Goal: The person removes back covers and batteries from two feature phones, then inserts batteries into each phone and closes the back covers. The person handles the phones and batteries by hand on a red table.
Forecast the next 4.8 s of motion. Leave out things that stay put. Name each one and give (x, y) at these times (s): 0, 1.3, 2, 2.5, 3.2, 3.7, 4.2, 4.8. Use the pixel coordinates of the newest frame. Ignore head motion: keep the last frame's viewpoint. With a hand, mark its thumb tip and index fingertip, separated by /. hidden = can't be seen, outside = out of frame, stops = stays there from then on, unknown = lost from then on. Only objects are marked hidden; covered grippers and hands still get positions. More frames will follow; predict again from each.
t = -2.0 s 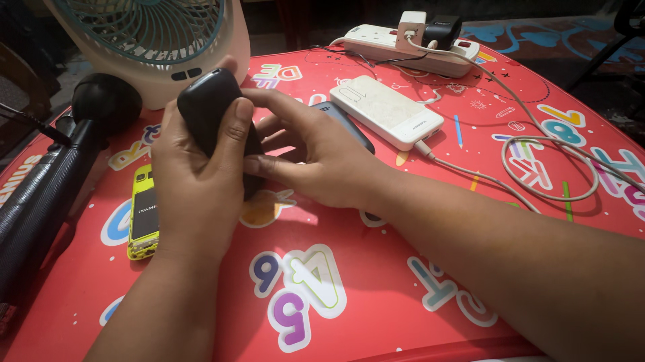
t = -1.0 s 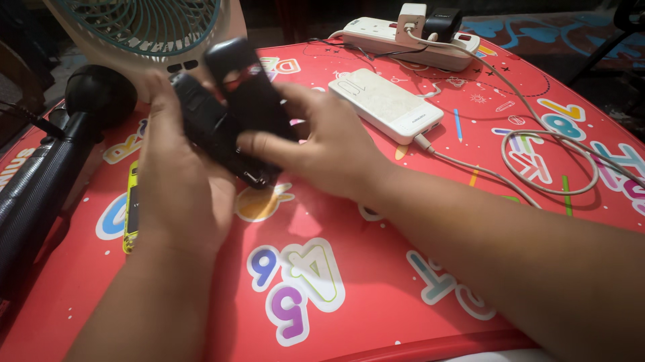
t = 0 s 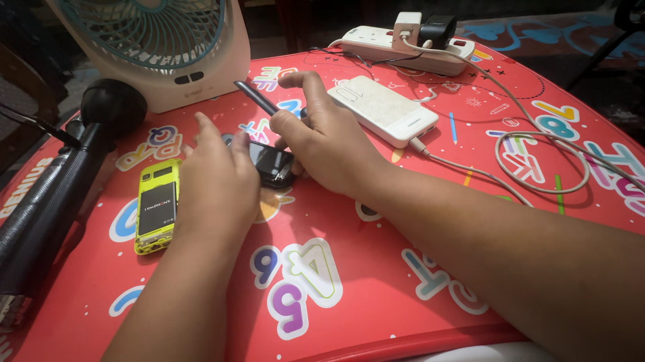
black feature phone: (262, 163) hidden (272, 167) (257, 168) (273, 170) (279, 132) (286, 125) (261, 125)
black back cover with camera cutout: (264, 104) (339, 50) (338, 56) (306, 117) (355, 136) stops
blue-black back cover: hidden (319, 122) (262, 101) (250, 153) (272, 160) (276, 124) (291, 122) (266, 121)
left hand: (244, 137)/(199, 109) (329, 141)/(290, 102) (303, 135)/(206, 66) (290, 183)/(203, 155) (287, 204)/(244, 168) (276, 144)/(235, 82) (279, 124)/(262, 85) (250, 115)/(240, 84)
right hand: (276, 119)/(285, 86) (328, 75)/(343, 11) (333, 81)/(346, 20) (269, 127)/(284, 91) (256, 188)/(268, 148) (256, 118)/(257, 94) (276, 89)/(253, 115) (263, 106)/(238, 75)

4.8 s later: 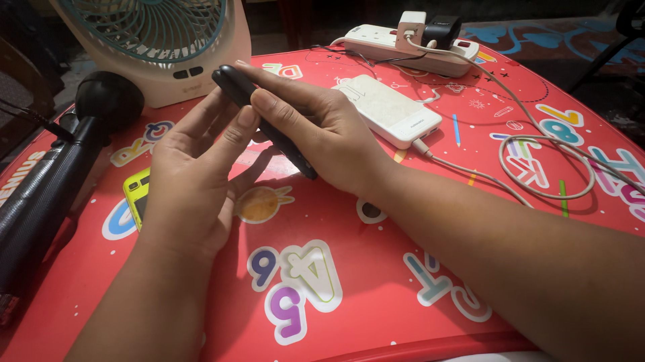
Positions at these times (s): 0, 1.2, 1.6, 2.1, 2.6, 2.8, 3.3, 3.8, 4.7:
black feature phone: (262, 123) (247, 121) (240, 124) (230, 126) (237, 131) (235, 133) (239, 131) (242, 134) (204, 115)
blue-black back cover: (267, 119) (250, 118) (245, 121) (233, 122) (243, 126) (243, 127) (246, 126) (249, 127) (205, 109)
left hand: (251, 112)/(242, 81) (239, 117)/(215, 68) (235, 117)/(224, 69) (248, 110)/(232, 75) (216, 99)/(242, 75) (210, 98)/(245, 75) (219, 99)/(224, 69) (237, 112)/(223, 73) (125, 77)/(175, 78)
right hand: (264, 103)/(239, 71) (259, 118)/(230, 78) (241, 141)/(228, 69) (243, 154)/(227, 59) (245, 154)/(227, 55) (246, 154)/(224, 55) (250, 158)/(235, 58) (240, 163)/(227, 60) (259, 124)/(252, 144)

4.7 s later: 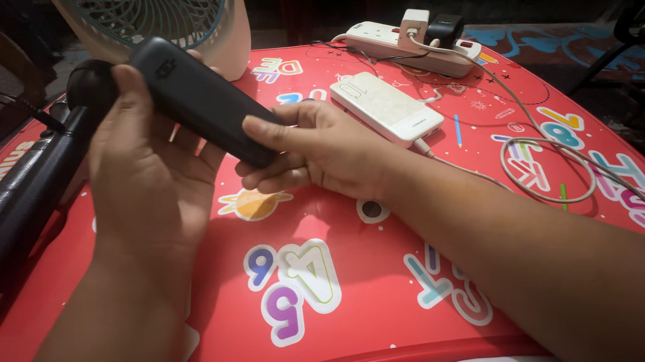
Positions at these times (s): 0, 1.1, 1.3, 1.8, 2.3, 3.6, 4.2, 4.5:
black feature phone: (205, 105) (252, 126) (241, 121) (233, 137) (253, 140) stops
yellow feature phone: hidden (188, 226) (193, 199) (206, 184) (194, 159) (200, 141) (207, 155) (211, 156)
black back cover with camera cutout: (362, 133) (362, 133) (362, 133) (362, 133) (303, 125) (221, 138) (218, 145) (214, 146)
blue-black back cover: (205, 101) (255, 116) (248, 113) hidden hidden hidden hidden hidden
left hand: (121, 63)/(173, 68) (203, 162)/(167, 123) (202, 161)/(168, 106) (221, 163)/(146, 114) (227, 147)/(165, 82) (162, 107)/(208, 82) (35, 67)/(200, 70) (100, 59)/(200, 67)
right hand: (259, 118)/(252, 138) (272, 113)/(274, 117) (266, 134)/(278, 99) (267, 142)/(267, 131) (294, 142)/(293, 115) (226, 157)/(209, 89) (222, 167)/(205, 104) (225, 171)/(203, 99)

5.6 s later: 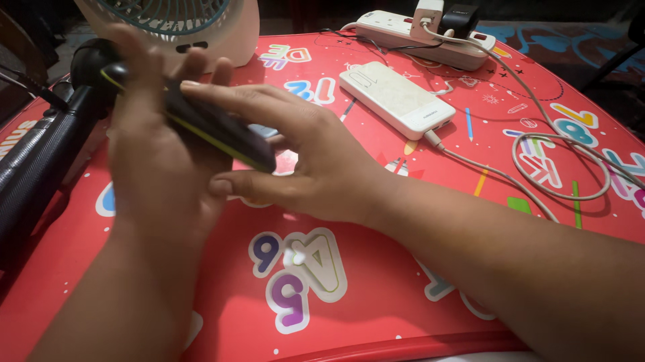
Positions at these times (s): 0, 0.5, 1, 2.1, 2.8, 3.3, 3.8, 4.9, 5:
black feature phone: (264, 134) (264, 134) (264, 134) (264, 134) (257, 120) stops
yellow feature phone: (186, 121) (207, 103) (217, 79) (287, 64) (298, 100) (298, 107) stops
black back cover with camera cutout: (197, 114) (207, 89) hidden hidden (297, 97) (297, 104) stops
left hand: (110, 27)/(164, 49) (127, 56)/(167, 54) (198, 79)/(208, 68) (250, 114)/(226, 97) (289, 138)/(250, 133) (296, 163)/(251, 118) stops
right hand: (228, 186)/(201, 83) (250, 131)/(231, 84) (257, 106)/(251, 79) (314, 57)/(307, 43) (294, 123)/(283, 96) (293, 123)/(291, 89) (341, 83)/(344, 61) (404, 130)/(395, 80) (407, 134)/(398, 80)

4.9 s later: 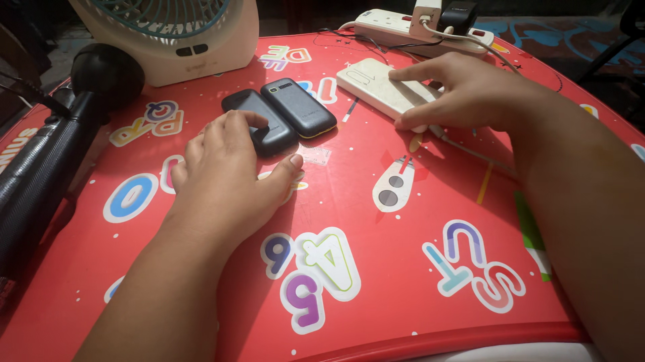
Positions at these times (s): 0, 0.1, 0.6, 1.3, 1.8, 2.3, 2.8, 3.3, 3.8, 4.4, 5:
black feature phone: (259, 122) (259, 122) (259, 122) (259, 122) (261, 119) (260, 122) (253, 119) (244, 121) stops
yellow feature phone: (299, 110) (299, 110) (299, 110) (299, 110) (300, 107) (306, 111) (313, 111) (308, 84) (261, 85) (259, 71) (246, 96)
black back cover with camera cutout: (298, 107) (298, 107) (298, 107) (298, 107) (300, 104) (306, 108) (313, 109) hidden hidden hidden (251, 88)
white power bank: (387, 93) (386, 93) (389, 93) (387, 92) (401, 90) stops
left hand: (297, 167)/(251, 117) (297, 168)/(251, 117) (298, 168)/(252, 118) (298, 168)/(250, 118) (297, 164)/(248, 116) (297, 163)/(257, 105) (280, 132)/(260, 106) (262, 108)/(239, 74) (290, 103)/(210, 42) (282, 115)/outside (273, 130)/(194, 50)
right hand: (403, 128)/(392, 78) (406, 132)/(395, 78) (406, 127)/(396, 78) (397, 116)/(392, 76) (295, 158)/(294, 111) (302, 146)/(297, 121) (309, 144)/(311, 123) (332, 62)/(322, 76) (318, 113)/(272, 53) (301, 104)/(280, 47) (289, 144)/(260, 86)

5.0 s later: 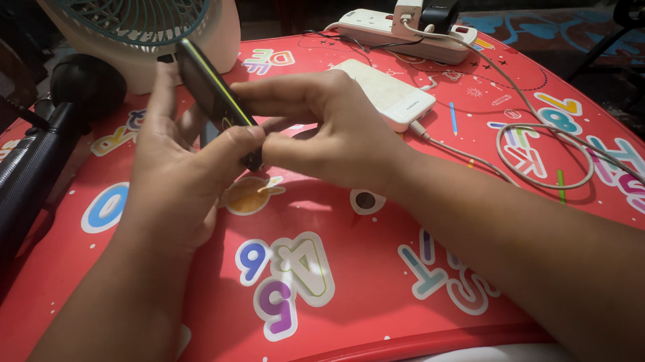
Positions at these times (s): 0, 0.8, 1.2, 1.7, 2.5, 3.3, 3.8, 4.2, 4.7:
yellow feature phone: (219, 101) (208, 108) (206, 112) (199, 129) (191, 141) (184, 146) (175, 151) (194, 148) (216, 153)
black back cover with camera cutout: (224, 93) (213, 101) (212, 106) (234, 98) (240, 92) (258, 104) (295, 112) stops
left hand: (247, 134)/(169, 57) (223, 128)/(177, 64) (215, 124)/(170, 78) (225, 137)/(203, 71) (109, 72)/(185, 71) (114, 77)/(162, 73) (89, 76)/(152, 78) (113, 66)/(182, 81) (172, 73)/(227, 87)
right hand: (262, 147)/(231, 91) (251, 144)/(222, 95) (248, 142)/(220, 102) (286, 117)/(249, 79) (285, 95)/(269, 90) (294, 87)/(299, 78) (307, 84)/(332, 87) (247, 236)/(232, 149) (250, 229)/(223, 130)

